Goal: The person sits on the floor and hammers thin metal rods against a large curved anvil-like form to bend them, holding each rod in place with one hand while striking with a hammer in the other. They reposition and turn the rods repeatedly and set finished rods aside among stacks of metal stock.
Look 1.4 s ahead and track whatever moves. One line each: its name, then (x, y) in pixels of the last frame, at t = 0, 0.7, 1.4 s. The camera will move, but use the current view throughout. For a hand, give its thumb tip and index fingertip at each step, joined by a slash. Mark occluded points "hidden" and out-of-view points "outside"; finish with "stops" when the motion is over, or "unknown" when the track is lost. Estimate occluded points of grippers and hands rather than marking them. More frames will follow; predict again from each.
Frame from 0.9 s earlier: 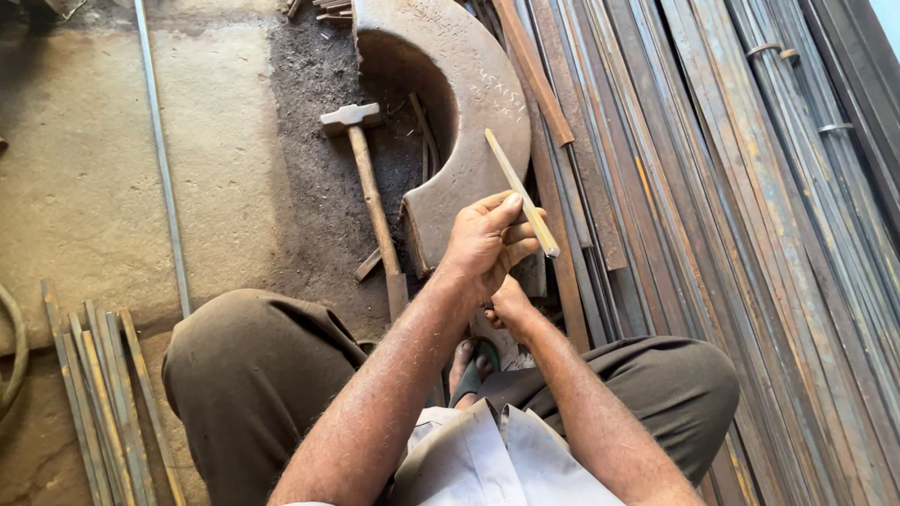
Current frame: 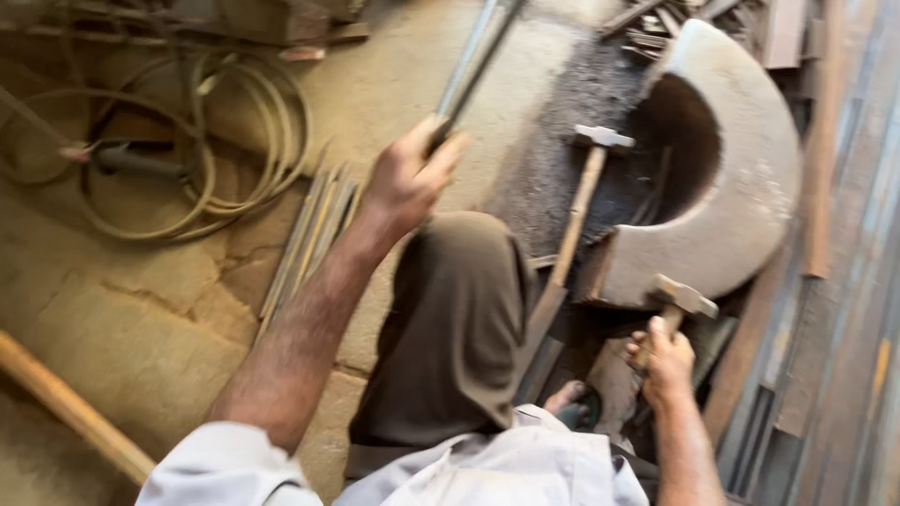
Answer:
short thin metal rod: (471, 82) (311, 272) hidden
small hammer with short wooden handle: (672, 315) (690, 313) (598, 307)
left hand: (451, 155)/(448, 161) (329, 290)/(323, 280) (626, 307)/(609, 287)
right hand: (654, 316)/(651, 324) (673, 316)/(667, 327) (589, 357)/(599, 322)

